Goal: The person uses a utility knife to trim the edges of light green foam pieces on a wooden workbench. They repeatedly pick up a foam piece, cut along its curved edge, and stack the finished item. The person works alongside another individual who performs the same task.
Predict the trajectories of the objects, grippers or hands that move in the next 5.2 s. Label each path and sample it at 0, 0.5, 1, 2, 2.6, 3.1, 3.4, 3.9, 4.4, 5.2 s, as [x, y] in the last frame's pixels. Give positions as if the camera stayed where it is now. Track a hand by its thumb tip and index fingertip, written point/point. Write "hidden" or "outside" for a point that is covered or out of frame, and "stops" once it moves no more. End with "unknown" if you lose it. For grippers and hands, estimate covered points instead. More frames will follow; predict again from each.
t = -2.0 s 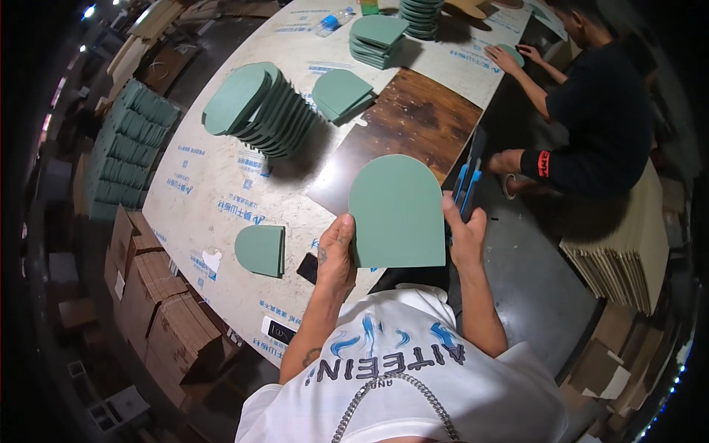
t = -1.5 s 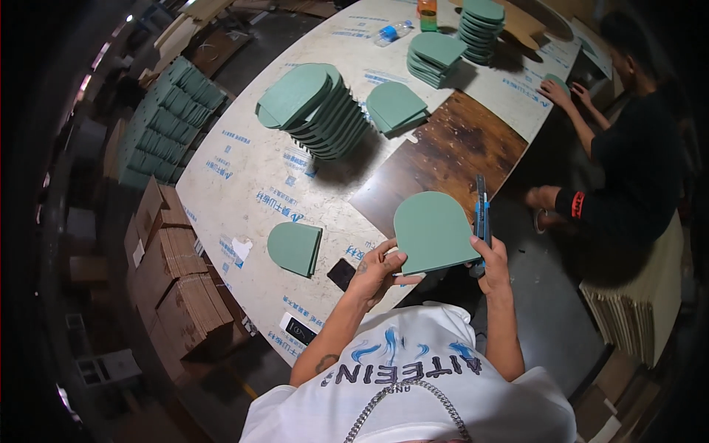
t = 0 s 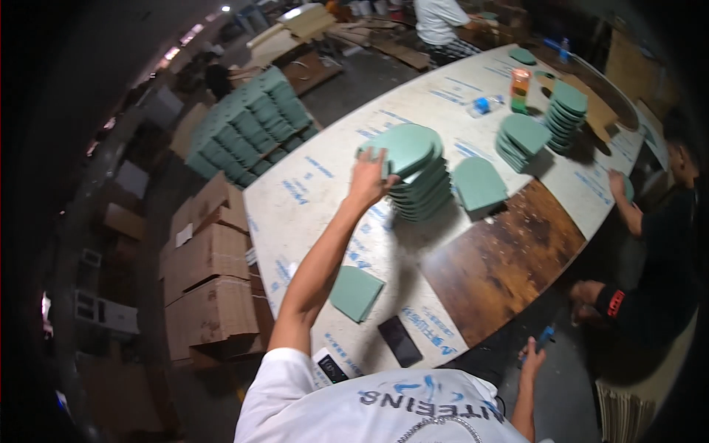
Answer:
blue utility knife: [541, 340] [522, 342] [533, 340] [537, 315] [522, 321] [538, 335] [536, 336] [534, 337] [523, 348] [518, 366]
green arched foam piece: [397, 150] [410, 140] [428, 179] [517, 312] [525, 313] [497, 321] [500, 311] [503, 309] stops
left hand: [388, 174]/[382, 148] [389, 158]/[386, 150] [409, 210]/[416, 202] [503, 298]/[501, 283] [517, 316]/[512, 311] [480, 309]/[464, 311] [487, 301]/[484, 284] [501, 307]/[500, 286] stops
right hand: [531, 337]/[529, 345] [513, 337]/[511, 345] [516, 340]/[515, 340] [523, 322]/[524, 323] [511, 326]/[520, 323] [523, 334]/[529, 328] [531, 327]/[534, 322] [526, 340]/[534, 338] [520, 356]/[528, 356] [508, 374]/[516, 371]

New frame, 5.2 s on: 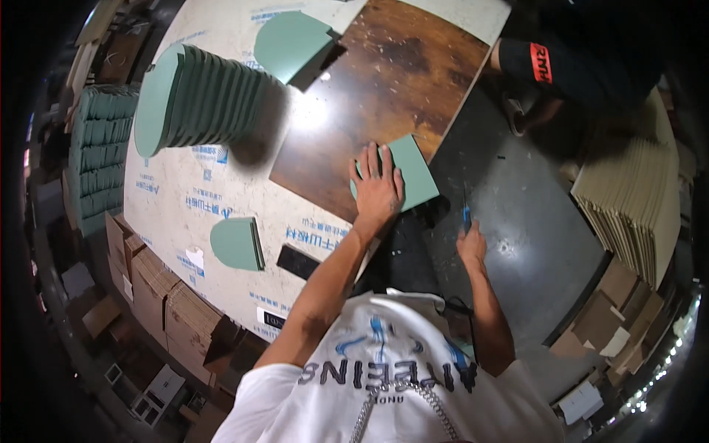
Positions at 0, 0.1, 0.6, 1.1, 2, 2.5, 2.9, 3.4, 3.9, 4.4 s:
blue utility knife: [466, 217] [462, 209] [463, 176] [448, 189] [442, 187] [440, 188] [440, 183] [438, 183] [439, 185] [453, 207]
green arched foam piece: [398, 175] [395, 174] [393, 199] [383, 175] [386, 179] stops
left hand: [396, 171]/[384, 148] [393, 171]/[380, 149] [382, 174]/[385, 176] [410, 202]/[413, 171] [389, 163]/[377, 141] [397, 160]/[385, 137] [399, 162]/[387, 140] [399, 162]/[386, 140] [398, 158]/[385, 137] [404, 159]/[387, 137]
right hand: [458, 230]/[467, 224] [446, 220]/[453, 214] [439, 182]/[441, 174] [436, 184]/[436, 181] [425, 188]/[428, 186] [427, 190]/[430, 190] [424, 193]/[432, 195] [425, 187]/[434, 191] [427, 188]/[440, 186] [446, 215]/[456, 202]

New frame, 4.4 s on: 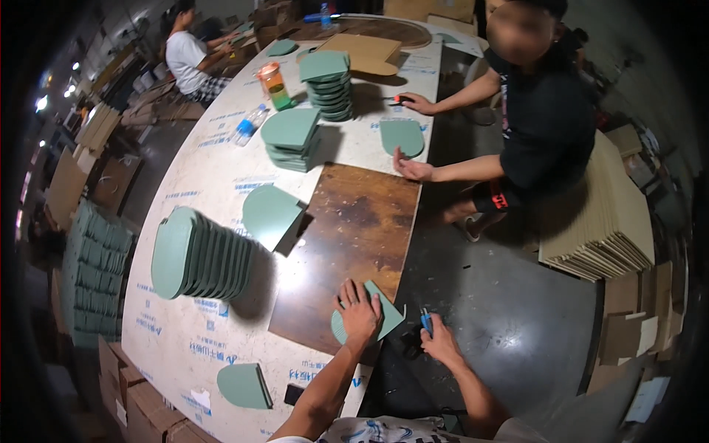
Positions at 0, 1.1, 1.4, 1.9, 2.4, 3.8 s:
blue utility knife: [427, 322] [420, 322] [417, 317] [427, 313] [417, 324] [422, 305]
left hand: [375, 296]/[358, 282] [374, 293]/[358, 283] [374, 294]/[358, 284] [373, 295]/[360, 284] [369, 292]/[357, 283] [360, 295]/[356, 289]
right hand: [423, 330]/[428, 317] [418, 329]/[424, 319] [417, 327]/[421, 313] [425, 323]/[430, 315] [420, 329]/[427, 328] [407, 303]/[409, 294]

